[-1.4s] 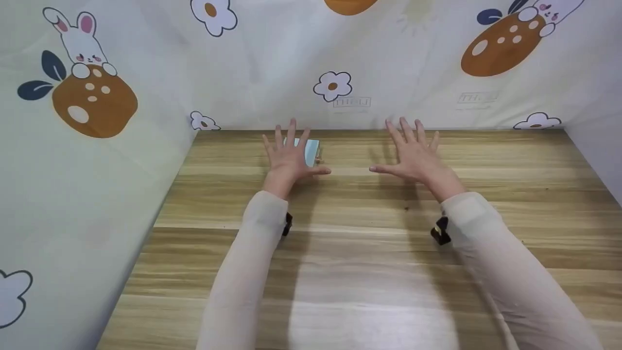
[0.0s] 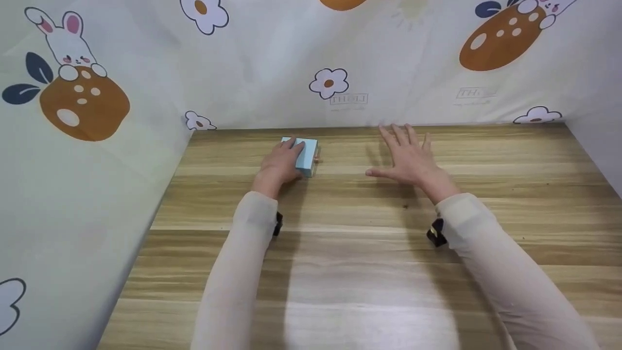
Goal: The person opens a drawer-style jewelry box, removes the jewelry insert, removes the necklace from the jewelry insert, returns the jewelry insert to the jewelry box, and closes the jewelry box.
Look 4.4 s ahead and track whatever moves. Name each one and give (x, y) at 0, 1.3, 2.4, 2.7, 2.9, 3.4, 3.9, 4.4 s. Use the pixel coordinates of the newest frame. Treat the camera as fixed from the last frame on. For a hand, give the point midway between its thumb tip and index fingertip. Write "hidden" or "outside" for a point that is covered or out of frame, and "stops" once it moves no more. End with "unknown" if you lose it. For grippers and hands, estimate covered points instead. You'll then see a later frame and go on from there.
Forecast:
light blue drawer-style jewelry box: (301, 156) (317, 168) (340, 173) (341, 172) (341, 172) (343, 171) stops
left hand: (299, 161) (313, 171) (334, 175) stops

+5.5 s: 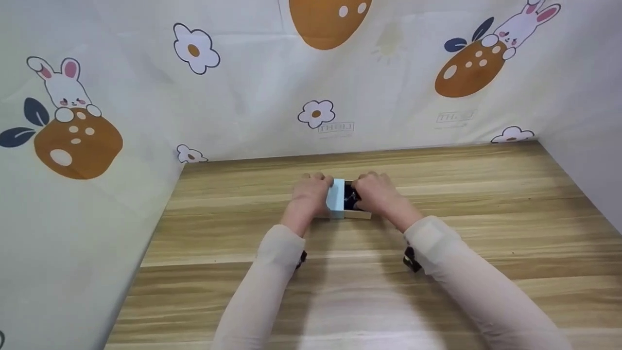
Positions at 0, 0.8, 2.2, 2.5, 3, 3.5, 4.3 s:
black square jewelry insert: (352, 196) (353, 194) (365, 185) (368, 177) (368, 165) (367, 160) (349, 156)
silver necklace: (351, 196) (351, 196) (351, 196) (351, 196) (356, 172) (366, 169) (366, 169)
left hand: (326, 202) (326, 202) (326, 202) (330, 199) (340, 175) (335, 167) (335, 159)
right hand: (352, 200) (350, 196) (364, 181) (365, 173) (367, 162) (365, 153) (364, 152)

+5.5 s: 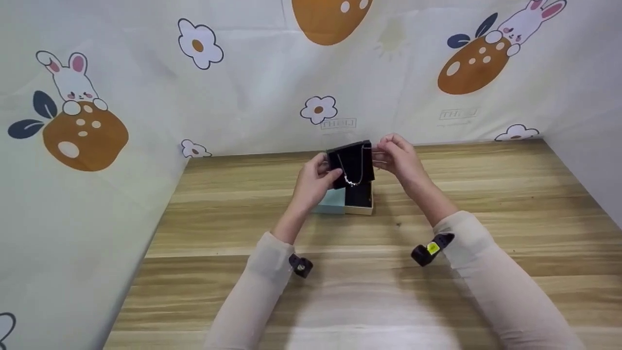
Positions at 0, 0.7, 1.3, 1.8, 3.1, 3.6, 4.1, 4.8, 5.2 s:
black square jewelry insert: (351, 164) (355, 177) (358, 174) (348, 162) (350, 169) (353, 175) (359, 181) (367, 191) (367, 195)
silver necklace: (352, 178) (356, 187) (357, 187) (350, 176) (356, 167) (351, 162) (355, 158) (364, 151) (369, 150)
left hand: (336, 169) (340, 178) (342, 175) (335, 168) (338, 174) (340, 177) (346, 181) (352, 191) (350, 197)
right hand: (377, 148) (382, 140) (375, 150) (371, 162) (363, 158) (359, 157) (362, 151) (370, 140) (377, 136)

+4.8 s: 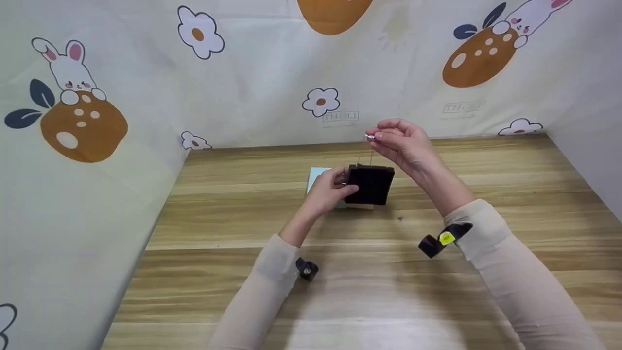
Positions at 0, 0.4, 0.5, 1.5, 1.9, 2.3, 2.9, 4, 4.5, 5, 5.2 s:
silver necklace: (369, 143) (374, 142) (376, 141) (424, 134) (434, 138) (440, 152) (444, 173) (444, 182) stops
right hand: (374, 133) (380, 129) (383, 128) (430, 117) (443, 121) (450, 139) (450, 164) (452, 182) (445, 175) (415, 168) (395, 166)

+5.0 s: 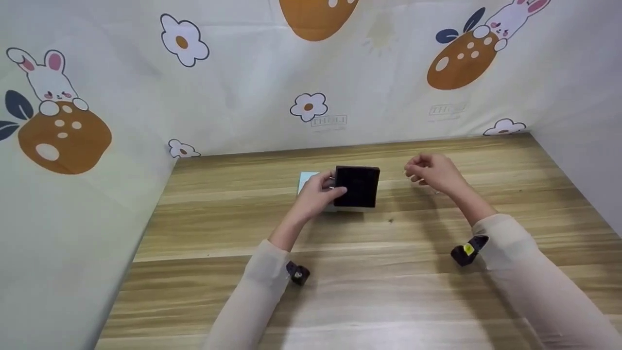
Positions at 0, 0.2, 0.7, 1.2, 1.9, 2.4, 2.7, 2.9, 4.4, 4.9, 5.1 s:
left hand: (342, 188) (342, 187) (342, 182) (341, 178) (333, 180) (327, 186) (327, 193) stops
right hand: (403, 171) (384, 169) (357, 178) (354, 178) (360, 175) (363, 177) (364, 179) (363, 180) (351, 186) (346, 184) (346, 181)

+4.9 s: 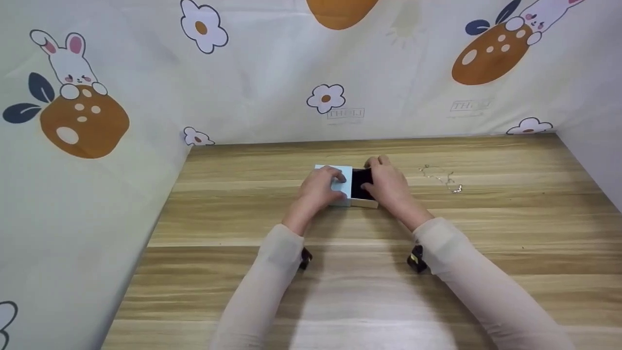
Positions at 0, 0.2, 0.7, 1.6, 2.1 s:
right hand: (361, 178) (361, 175) (359, 187) (359, 189) (374, 179)

